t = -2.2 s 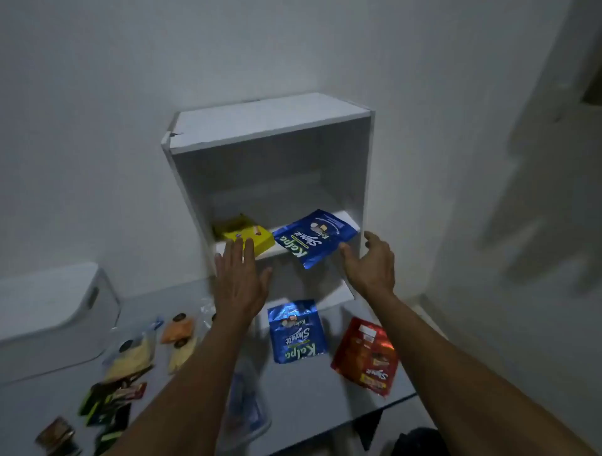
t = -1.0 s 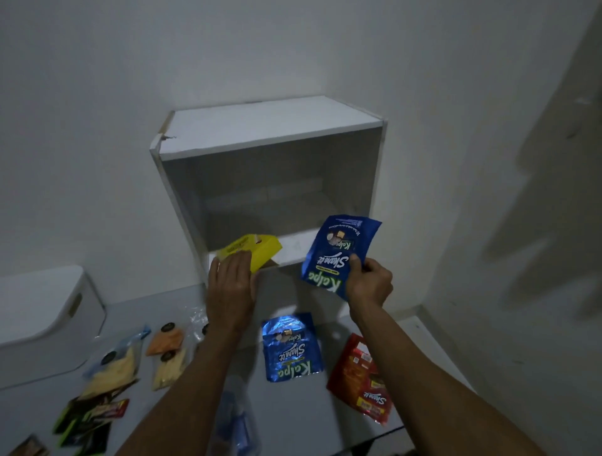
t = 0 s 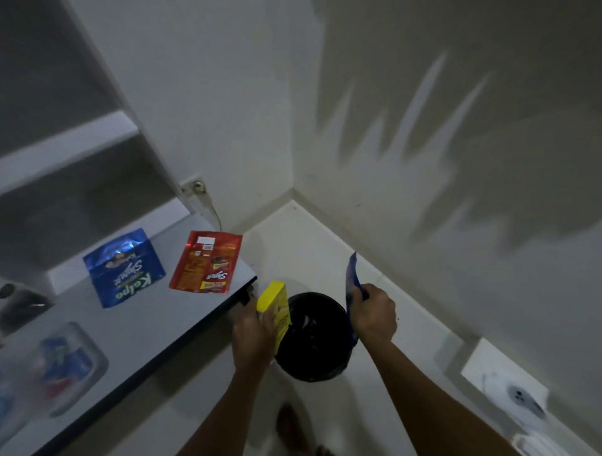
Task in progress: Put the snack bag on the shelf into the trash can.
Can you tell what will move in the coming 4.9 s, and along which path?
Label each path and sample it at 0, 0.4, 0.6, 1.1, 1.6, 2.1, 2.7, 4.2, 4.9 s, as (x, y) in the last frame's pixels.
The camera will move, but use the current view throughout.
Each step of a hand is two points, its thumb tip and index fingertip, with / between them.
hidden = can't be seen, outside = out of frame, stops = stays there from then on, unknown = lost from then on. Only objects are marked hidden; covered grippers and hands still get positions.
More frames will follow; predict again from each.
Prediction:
yellow snack box: (275, 312) (287, 328) (296, 330) stops
blue Kalpa snack bag: (353, 290) (333, 328) (328, 338) (314, 346) (314, 346) (314, 346) (314, 346) (314, 346) hidden
blue Kalpa snack bag: (124, 267) (124, 267) (124, 267) (124, 267) (124, 267) (124, 267) (138, 273) (295, 346) (320, 351)
red snack bag: (206, 262) (206, 262) (206, 262) (206, 262) (206, 262) (206, 262) (205, 263) (346, 342) hidden
left hand: (269, 306)/(266, 305) (285, 314)/(279, 310) (303, 316)/(288, 311) (293, 303)/(283, 308) (167, 319)/(152, 315) (100, 275)/(89, 282) (102, 258)/(80, 267) (287, 323)/(285, 331) (304, 325)/(295, 325)
right hand: (359, 289)/(355, 301) (336, 306)/(334, 313) (331, 310)/(340, 309) (347, 297)/(350, 295) (275, 267)/(279, 262) (214, 237)/(236, 233) (213, 240)/(231, 243) (361, 318)/(360, 325) (345, 318)/(353, 314)

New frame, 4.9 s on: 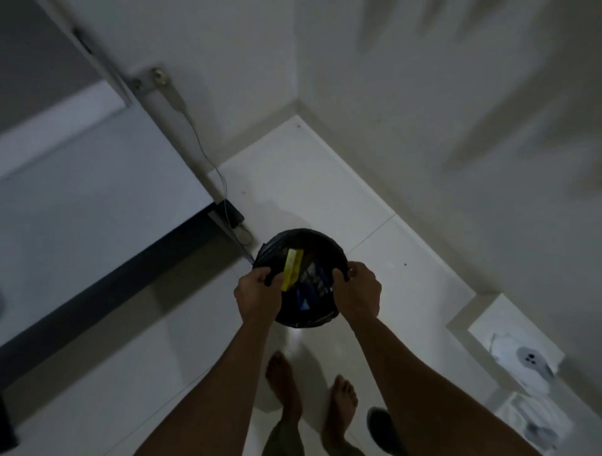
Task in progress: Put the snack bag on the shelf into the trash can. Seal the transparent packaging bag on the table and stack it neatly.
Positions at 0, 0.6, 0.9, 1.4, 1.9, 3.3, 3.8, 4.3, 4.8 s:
left hand: (281, 273)/(270, 271) outside outside outside outside outside unknown
right hand: (337, 268)/(349, 263) (128, 301)/(144, 274) outside outside outside outside unknown

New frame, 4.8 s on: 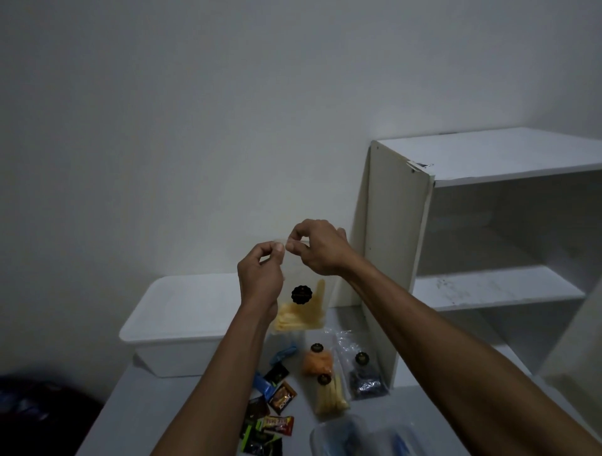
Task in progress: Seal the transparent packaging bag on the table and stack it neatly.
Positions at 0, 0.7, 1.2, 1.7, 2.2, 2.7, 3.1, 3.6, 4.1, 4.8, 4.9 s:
large clear zip bag of yellow sticks: (301, 294) (292, 298) (285, 297) (281, 298) (278, 296) (273, 297) (271, 298) (277, 295) (277, 300) stops
left hand: (279, 243)/(284, 245) (267, 248)/(271, 249) (261, 248)/(265, 250) (255, 251)/(259, 252) (249, 253)/(252, 253) (244, 253)/(247, 254) (243, 255)/(245, 254) (244, 255)/(247, 255) (248, 260)/(251, 260) stops
right hand: (287, 238)/(291, 245) (286, 254)/(295, 257) (292, 252)/(296, 254) (291, 254)/(295, 257) (293, 253)/(299, 255) (296, 254)/(302, 257) (297, 257)/(300, 257) (297, 249)/(303, 252) (288, 256)/(294, 260) (284, 264)/(290, 264) (286, 264)/(292, 264)

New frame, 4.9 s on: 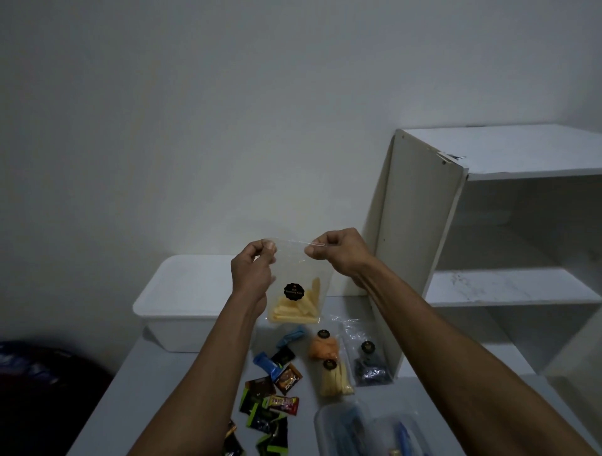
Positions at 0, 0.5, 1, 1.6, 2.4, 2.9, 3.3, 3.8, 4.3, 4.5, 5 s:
large clear zip bag of yellow sticks: (295, 289) (295, 296) (296, 286) (285, 287) (272, 302) (293, 309) (300, 279) (301, 289) stops
left hand: (273, 242)/(276, 245) (279, 246)/(281, 247) (285, 251)/(285, 258) (273, 250)/(271, 247) (255, 252)/(252, 250) (269, 270)/(270, 272) (284, 268)/(283, 268) (287, 280)/(287, 280) (291, 283)/(283, 284) (298, 303)/(293, 303) (314, 331)/(307, 333)
right hand: (306, 250)/(312, 251) (303, 249)/(307, 260) (298, 251)/(301, 263) (298, 262)/(299, 273) (296, 263)/(298, 271) (315, 295)/(315, 299) (318, 269)/(317, 273) (315, 282)/(315, 284) (328, 289)/(329, 287) (337, 310)/(336, 307) (333, 335)/(337, 328)

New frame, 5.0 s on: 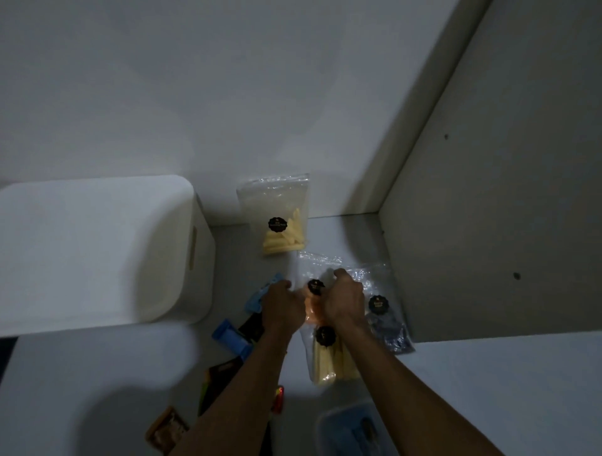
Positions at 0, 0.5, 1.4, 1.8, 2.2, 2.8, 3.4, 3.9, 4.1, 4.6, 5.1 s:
clear zip bag of orange snacks: (315, 297) (303, 300) outside outside outside outside outside outside outside outside outside
left hand: (300, 287)/(289, 286) (289, 301)/(295, 301) outside outside outside outside (178, 450)/(213, 429) (110, 446)/(146, 422) (84, 449)/(121, 425) (70, 446)/(111, 421) (158, 447)/(170, 431)
right hand: (329, 291)/(334, 276) (312, 284)/(323, 285) outside unknown

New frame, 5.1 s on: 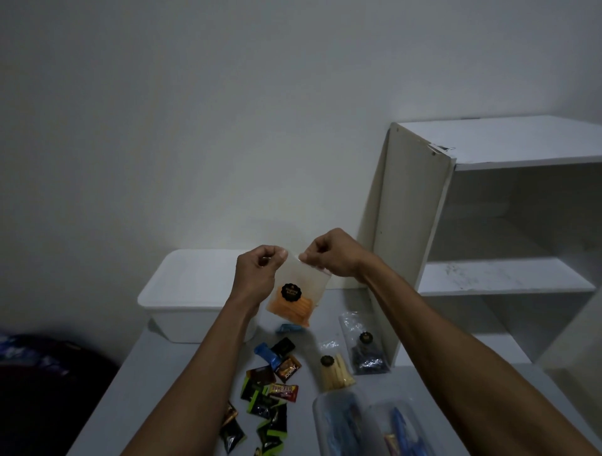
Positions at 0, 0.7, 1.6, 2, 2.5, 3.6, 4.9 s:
clear zip bag of orange snacks: (294, 291) (277, 281) (293, 292) (294, 305) (301, 290) stops
small clear zip bag of yellow sticks: (333, 368) (333, 368) (333, 368) (333, 368) (333, 368) (333, 368) (323, 354)
left hand: (285, 251)/(285, 253) (271, 246)/(272, 242) (266, 255)/(261, 254) (280, 277)/(281, 279) (290, 274)/(290, 276) (292, 282)/(284, 286) (308, 338)/(310, 338)
right hand: (300, 256)/(307, 263) (295, 267)/(300, 275) (298, 253)/(299, 257) (312, 281)/(315, 286) (316, 277)/(316, 280) (317, 282)/(322, 278) (325, 329)/(332, 326)

